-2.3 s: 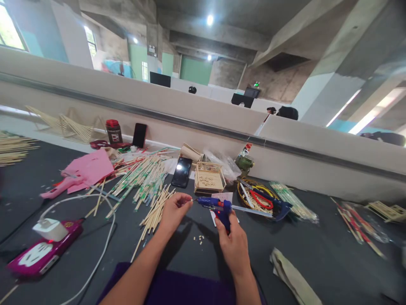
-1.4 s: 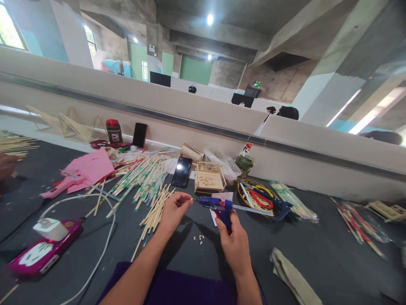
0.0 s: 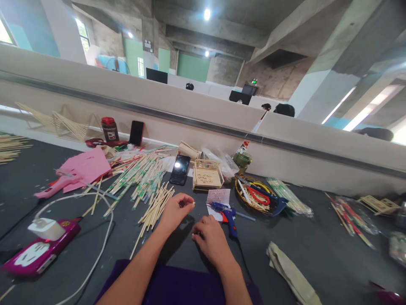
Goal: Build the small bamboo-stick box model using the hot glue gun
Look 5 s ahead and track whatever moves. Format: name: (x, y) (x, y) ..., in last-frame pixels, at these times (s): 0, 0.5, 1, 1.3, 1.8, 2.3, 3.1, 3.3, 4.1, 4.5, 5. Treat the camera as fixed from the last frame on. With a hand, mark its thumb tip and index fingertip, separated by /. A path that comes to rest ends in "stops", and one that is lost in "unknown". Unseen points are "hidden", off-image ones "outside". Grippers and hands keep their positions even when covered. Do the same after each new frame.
small bamboo workpiece: (193, 204) (198, 210) (202, 214) (202, 213) (201, 213) (201, 214) (202, 212) (201, 210) (194, 198) stops
tiny bamboo piece: (198, 225) (204, 213) (203, 214) (203, 214) (202, 214) (202, 214) (202, 212) (202, 210) hidden hidden hidden
left hand: (194, 205)/(193, 203) (198, 212)/(199, 211) (201, 216)/(203, 216) (201, 215)/(202, 215) (201, 215)/(201, 214) (200, 215)/(201, 214) (201, 214)/(201, 213) (202, 213)/(201, 211) (194, 202)/(192, 198) (197, 203)/(194, 201) (197, 205)/(195, 201)
right hand: (196, 235)/(194, 236) (208, 214)/(205, 214) (207, 215)/(203, 215) (207, 215)/(202, 212) (207, 217)/(202, 215) (207, 217)/(202, 215) (210, 215)/(205, 213) (211, 214)/(207, 212) (224, 210)/(224, 205) (220, 217)/(218, 221) (228, 221)/(231, 220)

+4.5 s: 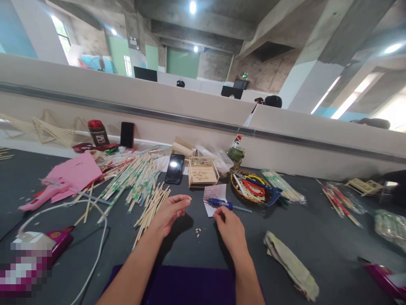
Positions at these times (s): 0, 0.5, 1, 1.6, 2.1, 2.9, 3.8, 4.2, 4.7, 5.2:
right hand: (217, 213)/(215, 217) (225, 215)/(228, 215) (228, 208)/(229, 204) (215, 211)/(213, 209) (215, 210)/(214, 210) (215, 209)/(213, 205) (215, 209)/(213, 205) (216, 209)/(214, 206) (221, 205)/(222, 214) (225, 212)/(224, 209)

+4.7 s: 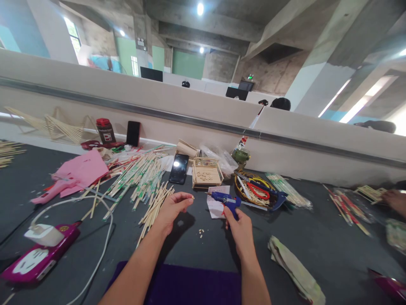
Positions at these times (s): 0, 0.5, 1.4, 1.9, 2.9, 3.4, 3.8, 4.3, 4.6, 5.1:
small bamboo workpiece: (193, 197) (194, 198) (196, 201) (202, 209) (203, 210) (203, 210) stops
tiny bamboo piece: (203, 231) (203, 231) (203, 231) (206, 209) (205, 211) (204, 210) stops
left hand: (195, 200)/(193, 198) (196, 202)/(194, 199) (197, 204)/(196, 201) (205, 212)/(202, 209) (205, 213)/(203, 212) (206, 213)/(203, 210) (205, 214)/(203, 211) (205, 213)/(203, 209) stops
right hand: (225, 207)/(226, 216) (229, 214)/(228, 211) (208, 224)/(204, 226) (207, 211)/(206, 209) stops

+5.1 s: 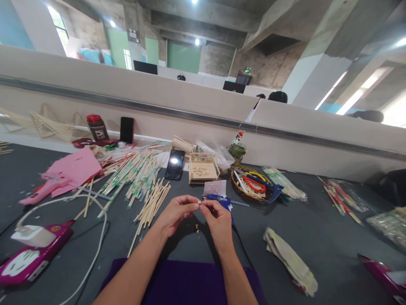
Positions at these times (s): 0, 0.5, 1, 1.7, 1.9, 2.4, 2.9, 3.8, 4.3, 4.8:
small bamboo workpiece: (199, 202) (200, 203) (199, 202) (188, 193) stops
left hand: (200, 206)/(199, 203) (202, 208)/(200, 206) (200, 204)/(199, 203) (188, 194)/(188, 193) stops
right hand: (202, 206)/(200, 206) (203, 205)/(201, 207) (207, 204)/(204, 205) (228, 213)/(229, 213) (229, 207)/(228, 204) (219, 204)/(217, 199) (214, 206)/(213, 200) (215, 205)/(214, 196) stops

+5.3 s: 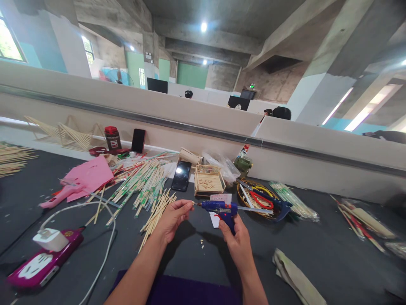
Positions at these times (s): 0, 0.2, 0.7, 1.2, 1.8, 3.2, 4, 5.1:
blue hot glue gun: (221, 209) (221, 210) (222, 209) (221, 209) (221, 209) (228, 217) stops
small bamboo workpiece: (193, 203) (193, 203) (193, 203) (193, 203) (192, 203) (195, 207) (197, 207) (206, 222)
tiny bamboo piece: hidden hidden (202, 241) (202, 241) (202, 241) (202, 241) hidden (207, 222)
left hand: (194, 205)/(193, 204) (194, 205)/(193, 204) (194, 205)/(193, 204) (194, 205)/(193, 204) (194, 204)/(193, 203) (196, 207)/(196, 207) (198, 208)/(197, 209) (208, 224)/(207, 225)
right hand: (222, 220)/(221, 210) (222, 220)/(221, 210) (222, 220)/(221, 210) (222, 220)/(221, 210) (222, 220)/(221, 210) (234, 223)/(237, 224) (206, 239)/(204, 242) (209, 223)/(209, 226)

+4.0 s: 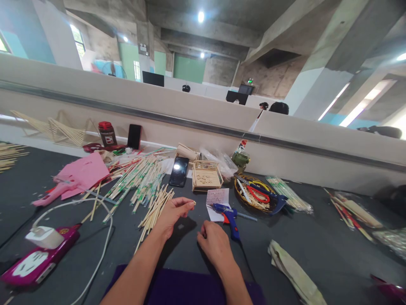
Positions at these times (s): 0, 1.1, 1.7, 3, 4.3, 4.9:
small bamboo workpiece: (194, 202) (203, 217) (203, 217) (198, 206) (194, 202) (194, 202)
tiny bamboo piece: hidden (204, 217) (205, 217) (198, 206) hidden hidden
left hand: (195, 203)/(195, 204) (205, 219)/(204, 220) (205, 219)/(204, 220) (198, 208)/(197, 209) (194, 203)/(194, 203) (194, 203)/(194, 204)
right hand: (203, 233)/(202, 236) (206, 217)/(206, 220) (207, 217)/(206, 221) (208, 220)/(207, 224) (206, 232)/(203, 234) (211, 235)/(206, 235)

